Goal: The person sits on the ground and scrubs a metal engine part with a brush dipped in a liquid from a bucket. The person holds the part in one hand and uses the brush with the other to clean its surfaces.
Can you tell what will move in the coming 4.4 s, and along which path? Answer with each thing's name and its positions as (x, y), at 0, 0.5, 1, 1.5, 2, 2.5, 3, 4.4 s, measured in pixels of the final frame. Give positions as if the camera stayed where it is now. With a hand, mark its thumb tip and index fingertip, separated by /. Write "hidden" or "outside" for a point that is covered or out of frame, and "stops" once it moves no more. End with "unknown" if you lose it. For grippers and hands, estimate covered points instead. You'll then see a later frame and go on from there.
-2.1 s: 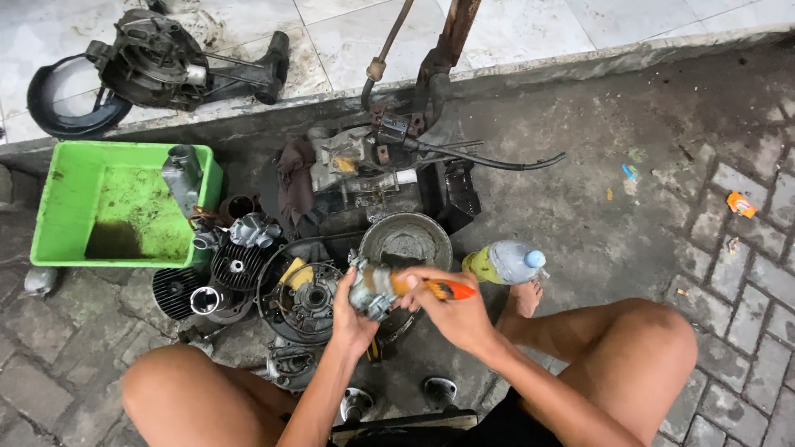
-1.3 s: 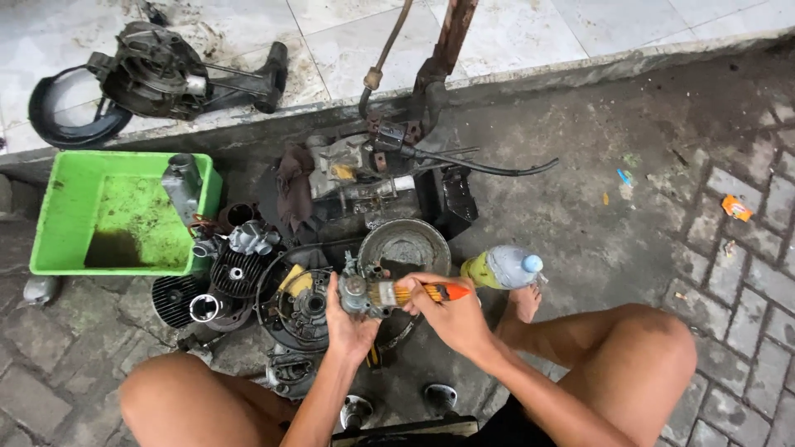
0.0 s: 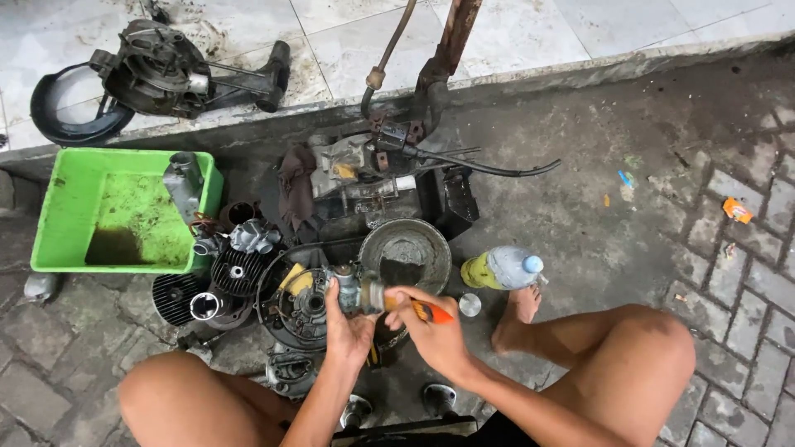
gray metal carburetor: (350, 293) (356, 292) (366, 297) (374, 307) (381, 313) (382, 319) (374, 316) (370, 316)
orange-handled paintbrush: (405, 304) (415, 296) (420, 277) (417, 284) (422, 278) (431, 266) stops
left hand: (334, 281)/(358, 278) (332, 280)/(346, 264) (337, 281)/(363, 264) (358, 290)/(375, 285) (366, 296)/(378, 285) (364, 306)/(366, 303) (351, 301)/(364, 301) (343, 292)/(374, 292)
right hand: (398, 300)/(385, 293) (405, 292)/(395, 283) (411, 271)/(401, 266) (405, 285)/(393, 286) (419, 275)/(405, 270) (429, 263)/(417, 259) (434, 260)/(421, 260) (432, 262)/(419, 267)

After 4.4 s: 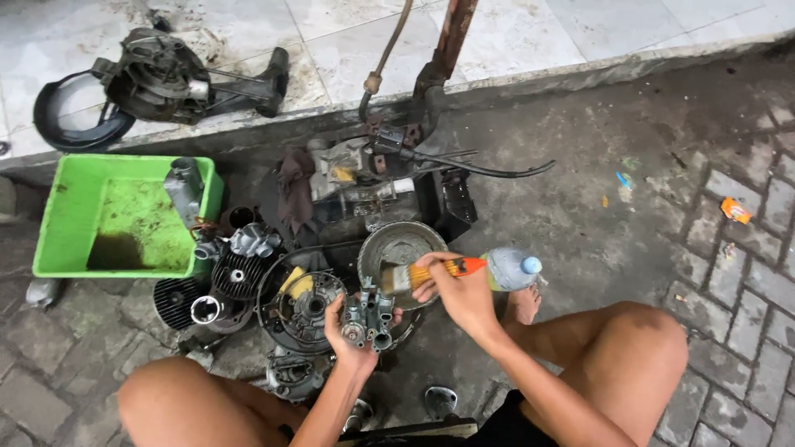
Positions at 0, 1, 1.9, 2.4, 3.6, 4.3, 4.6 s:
gray metal carburetor: (368, 318) (347, 298) (349, 301) (349, 303) (339, 299) (343, 293) (344, 303)
orange-handled paintbrush: (431, 272) (418, 290) (407, 302) (399, 301) (391, 331) (390, 317) (402, 298)
left hand: (341, 294)/(372, 293) (317, 292)/(330, 295) (318, 290)/(355, 273) (315, 292)/(344, 288) (302, 291)/(350, 276) (318, 287)/(329, 292) (322, 296)/(340, 291)
right hand: (428, 263)/(416, 267) (413, 288)/(397, 286) (398, 294)/(385, 295) (392, 301)/(384, 290) (383, 324)/(372, 327) (383, 318)/(374, 313) (394, 295)/(385, 288)

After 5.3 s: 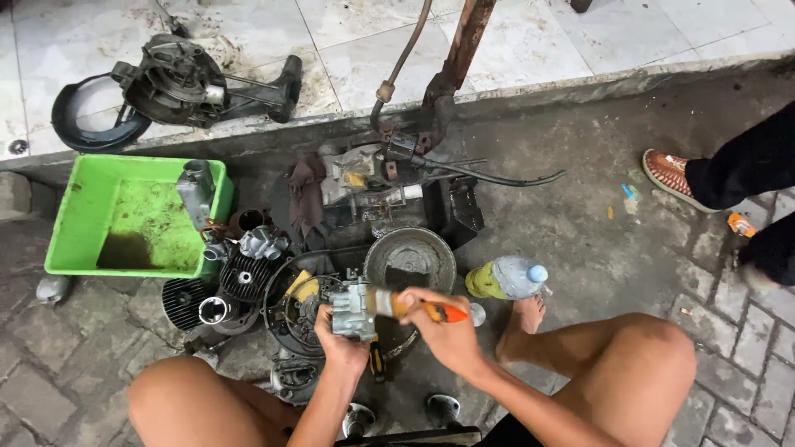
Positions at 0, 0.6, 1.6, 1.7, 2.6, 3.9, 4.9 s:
gray metal carburetor: (352, 310) (350, 307) (356, 308) (357, 308) (359, 313) (367, 321) (359, 321)
left hand: (333, 307)/(343, 303) (334, 305)/(350, 296) (338, 286)/(367, 285) (340, 288)/(370, 284) (343, 297)/(357, 298) (346, 297)/(385, 288) (351, 299)/(391, 297)
right hand: (410, 306)/(401, 294) (411, 300)/(398, 296) (407, 317)/(398, 303) (407, 313)/(396, 300) (409, 300)/(398, 296) (419, 286)/(408, 283) (418, 295)/(408, 298)

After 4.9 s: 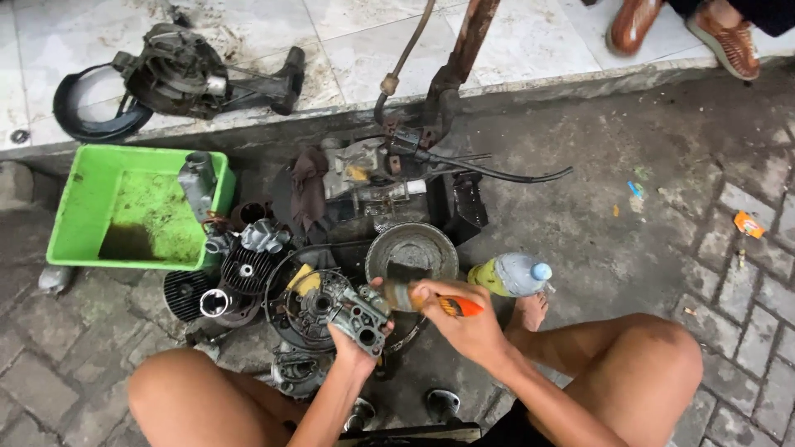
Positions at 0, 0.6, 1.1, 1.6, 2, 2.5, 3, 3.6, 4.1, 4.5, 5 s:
gray metal carburetor: (360, 318) (384, 336) (386, 336) (393, 333) (375, 327) (377, 336) (373, 338) (365, 329) (367, 314) stops
left hand: (353, 295)/(393, 294) (366, 301)/(407, 306) (369, 305)/(409, 313) (363, 289)/(410, 304) (352, 290)/(391, 295) (361, 290)/(390, 304) (357, 294)/(392, 293) (350, 306)/(383, 287) (345, 297)/(374, 291) (341, 296)/(362, 301) (343, 297)/(352, 298)
right hand: (420, 294)/(410, 296) (421, 300)/(412, 285) (420, 294)/(412, 288) (428, 279)/(415, 275) (436, 284)/(419, 294) (432, 277)/(422, 273) (432, 278)/(422, 279) (437, 280)/(424, 281) (432, 285)/(419, 289) (420, 307)/(405, 312) (416, 307)/(404, 309)

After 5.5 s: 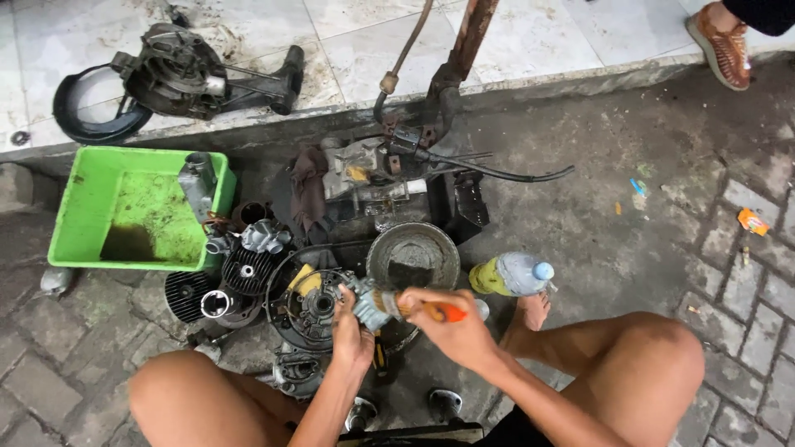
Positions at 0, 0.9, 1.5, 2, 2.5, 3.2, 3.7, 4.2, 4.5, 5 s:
orange-handled paintbrush: (417, 308) (414, 306) (409, 326) (418, 310) (426, 306) (429, 296) (408, 319) (411, 311) (417, 302) (426, 299)
left hand: (345, 290)/(359, 293) (345, 287)/(366, 291) (355, 298)/(360, 288) (343, 297)/(362, 294) (343, 292)/(371, 290) (343, 286)/(376, 287) (363, 287)/(375, 302) (359, 288)/(366, 285) (350, 288)/(359, 285) (344, 288)/(359, 282)
right hand: (409, 309)/(400, 304) (409, 311)/(397, 302) (397, 326)/(384, 320) (408, 310)/(397, 304) (415, 305)/(405, 296) (420, 293)/(409, 290) (394, 321)/(385, 316) (411, 311)/(398, 302) (408, 297)/(400, 298) (422, 295)/(410, 299)

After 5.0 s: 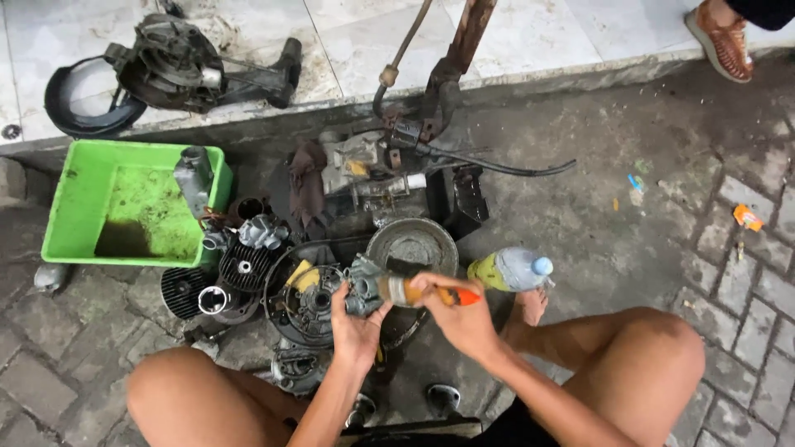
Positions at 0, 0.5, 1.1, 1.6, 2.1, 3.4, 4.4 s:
gray metal carburetor: (365, 287) (367, 293) (382, 302) (390, 307) (395, 310) (398, 308) (386, 318)
orange-handled paintbrush: (427, 293) (430, 289) (439, 281) (440, 276) (442, 280) (436, 271) (444, 278)
left hand: (346, 282)/(360, 276) (357, 295)/(363, 285) (363, 307)/(365, 288) (385, 313)/(387, 292) (397, 319)/(390, 291) (415, 323)/(389, 292) (365, 297)/(391, 289)
right hand: (423, 290)/(412, 293) (428, 283)/(413, 279) (431, 275)/(418, 277) (435, 272)/(426, 262) (437, 271)/(430, 282) (435, 264)/(431, 281) (441, 277)/(426, 273)

